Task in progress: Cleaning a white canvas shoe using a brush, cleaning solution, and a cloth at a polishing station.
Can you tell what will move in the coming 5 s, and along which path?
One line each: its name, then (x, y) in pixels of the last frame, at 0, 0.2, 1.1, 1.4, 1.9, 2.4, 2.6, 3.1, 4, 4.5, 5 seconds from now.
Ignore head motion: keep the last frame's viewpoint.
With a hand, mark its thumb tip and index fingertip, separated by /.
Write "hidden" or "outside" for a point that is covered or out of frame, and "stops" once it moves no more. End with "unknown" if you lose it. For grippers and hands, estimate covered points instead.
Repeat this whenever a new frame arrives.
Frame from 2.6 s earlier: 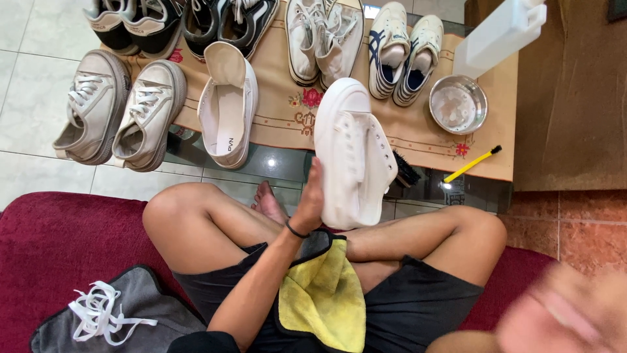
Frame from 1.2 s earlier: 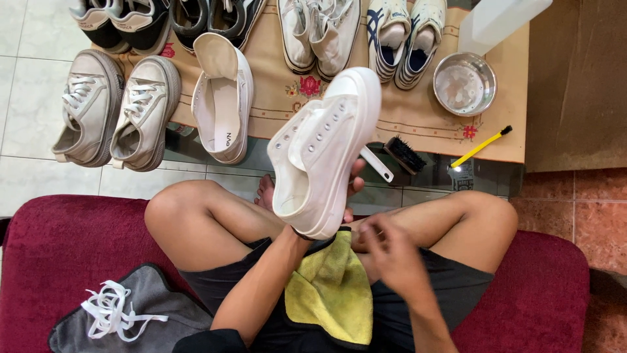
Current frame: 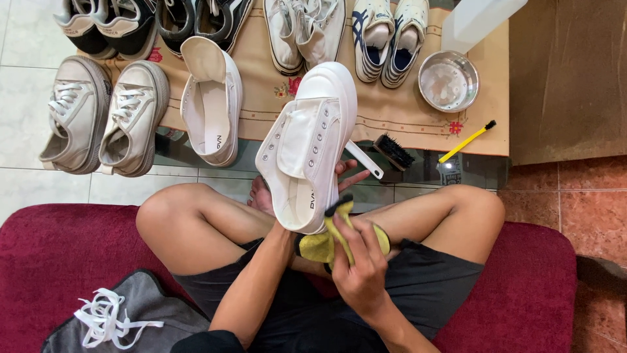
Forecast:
white laceless canvas shoe: (310, 148) (309, 146) (347, 153) (367, 161) (362, 162) (370, 164) (371, 164) (367, 164) (367, 160) (342, 135) (400, 161)
yellow microfiber cloth: (338, 237) (333, 298) (331, 284) stops
left hand: (284, 162)/(330, 152) (304, 152)/(321, 155) (319, 142)/(349, 153) (332, 143)/(359, 169) (328, 152)/(363, 168) (336, 150)/(362, 169) (336, 155)/(361, 163) (338, 150)/(368, 166) (335, 168)/(353, 150) (333, 169)/(317, 121) (376, 208)/(378, 158)
right hand: (340, 238)/(333, 220) (315, 316)/(297, 303) (383, 136)/(382, 130) (417, 78)/(414, 62) (414, 81)/(416, 61) (420, 109)/(426, 88) (418, 110)/(425, 89) (416, 107)/(423, 88) (370, 201)/(360, 161) (410, 195)/(401, 181) (421, 205)/(397, 172)

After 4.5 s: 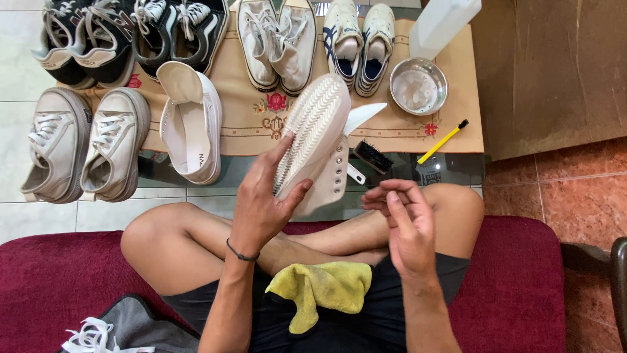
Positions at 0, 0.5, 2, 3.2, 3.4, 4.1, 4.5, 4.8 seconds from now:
white laceless canvas shoe: (313, 144) (372, 165) (310, 154) (295, 168) (307, 175) (352, 165) (358, 154) (342, 141)
left hand: (308, 178)/(289, 133) (352, 212)/(347, 163) (270, 175)/(293, 155) (241, 193)/(315, 169) (290, 180)/(326, 187) (312, 183)/(342, 164) (321, 182)/(328, 158) (341, 195)/(331, 157)
right hand: (387, 196)/(377, 183) (398, 205)/(372, 175) (424, 209)/(396, 209) (382, 195)/(373, 192) (374, 173)/(375, 143) (414, 146)/(418, 125) (418, 140)/(422, 127) (403, 140)/(409, 139)

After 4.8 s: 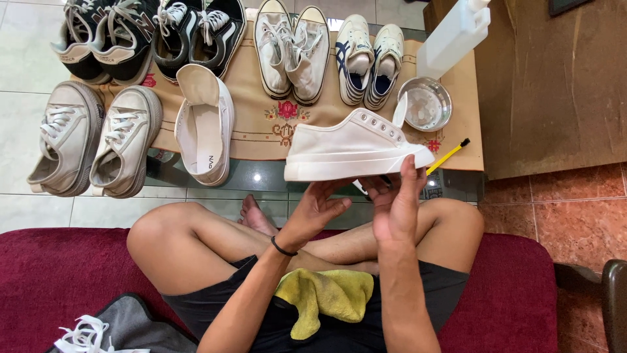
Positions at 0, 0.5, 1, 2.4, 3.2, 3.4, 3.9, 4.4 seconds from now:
white laceless canvas shoe: (355, 151) (318, 153) (306, 163) (318, 170) (288, 160) stops
yellow-handled brush: (446, 157) (446, 157) (446, 157) (445, 160) outside (554, 183) (507, 154) (486, 132)
left hand: (350, 203)/(341, 166) (341, 188)/(306, 154) (333, 200)/(304, 158) (278, 161)/(315, 165) (272, 153)/(303, 157) (272, 155)/(301, 157) (273, 156)/(296, 158) (271, 159)/(286, 160)
right hand: (415, 154)/(419, 154) (365, 182)/(374, 182) (360, 204)/(362, 182) (448, 147)/(455, 145) (595, 209)/(596, 198) (546, 205)/(536, 195) (546, 180)/(538, 187) (483, 150)/(470, 144)

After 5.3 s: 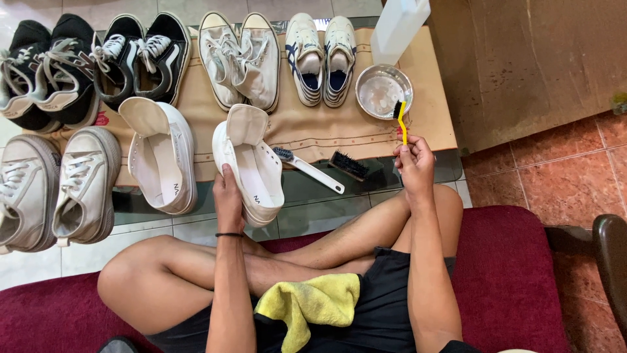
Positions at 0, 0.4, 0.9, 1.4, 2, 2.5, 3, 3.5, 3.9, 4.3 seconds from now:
white laceless canvas shoe: (250, 167) (237, 172) stops
yellow-handled brush: (403, 127) (394, 137) (345, 158) (340, 163) (356, 157) (384, 144) (393, 105) (394, 106) (392, 107) (402, 98)
left hand: (224, 165)/(233, 167) (226, 177)/(222, 163) (354, 155)/(341, 149) (316, 158)/(317, 157) (270, 169)/(274, 169) (301, 234)/(300, 233) (301, 242)/(306, 241) (325, 242)/(340, 227) (291, 247)/(291, 240) (320, 245)/(325, 241)
right hand: (402, 146)/(399, 137) (393, 155)/(388, 146) (353, 182)/(351, 170) (350, 182)/(347, 170) (367, 175)/(356, 166) (391, 157)/(382, 150) (402, 117)/(402, 110) (400, 119)/(399, 113) (401, 118)/(400, 110) (412, 113)/(413, 104)

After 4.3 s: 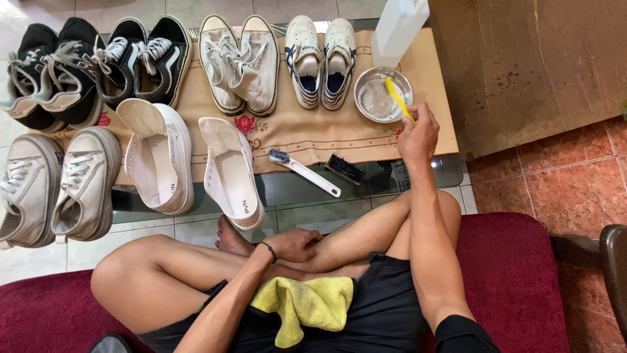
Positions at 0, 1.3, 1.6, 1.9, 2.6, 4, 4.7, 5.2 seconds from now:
white laceless canvas shoe: (231, 174) (231, 174) (232, 176) (232, 173) (224, 170) (254, 222) (276, 243) (279, 242)
yellow-handled brush: (400, 102) (413, 93) (414, 90) (405, 95) (405, 98) (295, 208) (319, 217) (312, 230)
left hand: (315, 250)/(321, 246) (233, 182)/(239, 163) (245, 185)/(241, 154) (244, 177)/(241, 154) (240, 182)/(248, 158) (274, 217)/(282, 199) (295, 249)/(309, 232) (296, 255)/(305, 237)
right hand: (410, 118)/(411, 108) (412, 114)/(415, 107) (411, 113)/(414, 105) (406, 114)/(410, 107) (404, 118)/(408, 111) (300, 196)/(306, 192) (327, 207)/(341, 193) (324, 206)/(335, 198)

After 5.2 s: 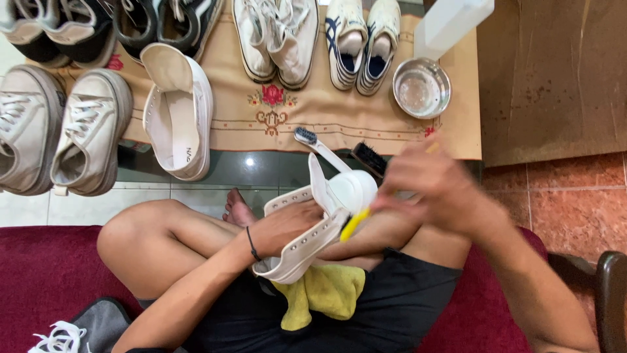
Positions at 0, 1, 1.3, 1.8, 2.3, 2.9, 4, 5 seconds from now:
yellow-handled brush: (362, 217) (368, 226) (384, 195) (381, 198) (369, 228) (383, 198) (387, 190) (365, 236)
left hand: (324, 239)/(335, 221) (333, 243)/(339, 231) (336, 243)/(341, 229) (328, 241)/(335, 229) (329, 244)/(344, 223) (330, 240)/(341, 223) (324, 229)/(334, 214) (319, 229)/(326, 219)
right hand: (379, 194)/(393, 187) (378, 207)/(392, 203) (391, 194)/(399, 192) (387, 197)/(406, 188) (383, 205)/(398, 197) (388, 201)/(406, 192) (390, 195)/(408, 187) (381, 219)/(395, 211)

